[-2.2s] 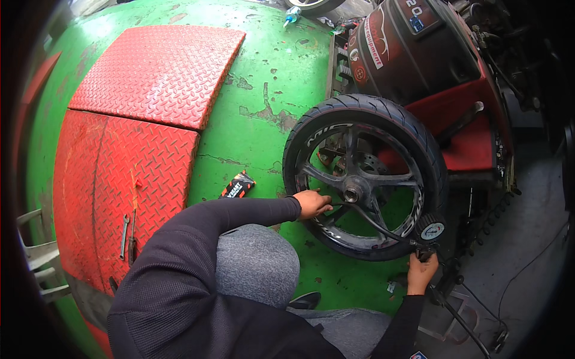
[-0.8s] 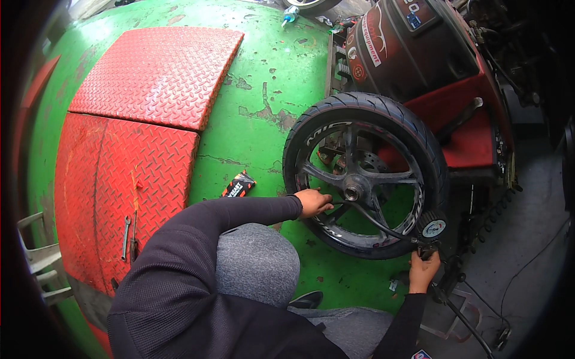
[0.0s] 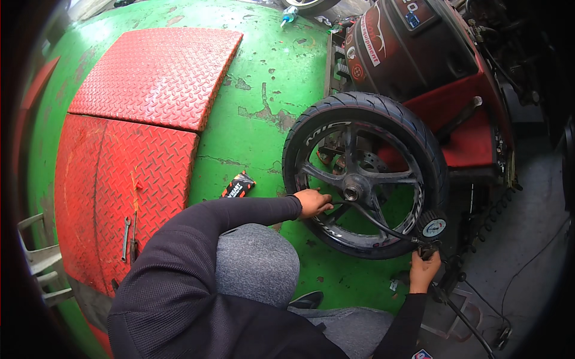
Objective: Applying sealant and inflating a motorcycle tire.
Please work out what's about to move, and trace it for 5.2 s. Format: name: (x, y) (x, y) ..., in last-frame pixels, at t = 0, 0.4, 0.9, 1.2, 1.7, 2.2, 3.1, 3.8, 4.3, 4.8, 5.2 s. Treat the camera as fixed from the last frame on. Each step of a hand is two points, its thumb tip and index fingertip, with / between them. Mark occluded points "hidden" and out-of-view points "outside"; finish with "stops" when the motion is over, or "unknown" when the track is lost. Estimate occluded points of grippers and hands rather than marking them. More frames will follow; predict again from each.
tire inflator with gauge and hose: (429, 237) (430, 237) (431, 237) (429, 237) (430, 238) (425, 234) (414, 234) (412, 234) (418, 232) stops
left hand: (332, 208)/(327, 203) (332, 207)/(326, 203) (332, 207)/(327, 203) (331, 207)/(325, 205) (331, 207)/(324, 204) (325, 206)/(318, 202) (319, 202)/(315, 197) stops
right hand: (417, 252)/(420, 252) (416, 253)/(420, 252) (417, 254)/(420, 253) (418, 253)/(422, 253) (418, 254)/(421, 253) (414, 252)/(419, 248) (405, 256)/(414, 252) (404, 252)/(414, 249) (408, 249)/(417, 247) stops

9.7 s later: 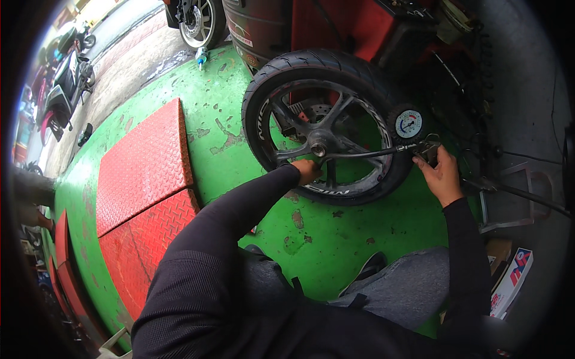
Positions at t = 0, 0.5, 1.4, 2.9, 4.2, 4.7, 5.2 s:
tire inflator with gauge and hose: (416, 139) (416, 142) (421, 148) (436, 150) (371, 225) (389, 198) (357, 217)
left hand: (317, 175)/(315, 174) (321, 179)/(316, 177) (319, 184)/(315, 177) (320, 180)/(316, 173) (300, 193)/(314, 175) (303, 178)/(304, 166) (249, 85)/(250, 86)
right hand: (416, 161)/(424, 150) (412, 164)/(426, 150) (417, 161)/(425, 152) (416, 163)/(430, 148) (389, 230)/(391, 218) (388, 200)/(390, 180) (405, 175)/(402, 165)

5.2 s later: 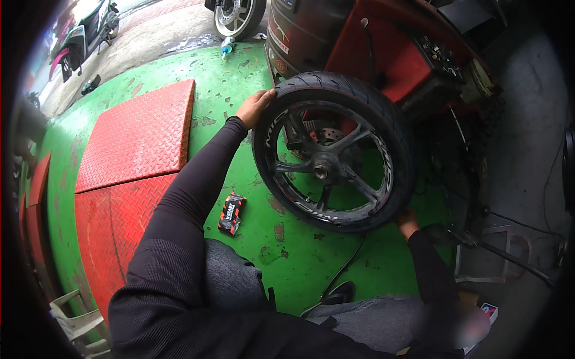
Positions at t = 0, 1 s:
motorcycle wheel with black tire: (334, 153) (300, 160)
left hand: (270, 89)/(269, 90) (201, 95)/(205, 89)
right hand: (391, 213)/(390, 203) (339, 222)/(372, 166)

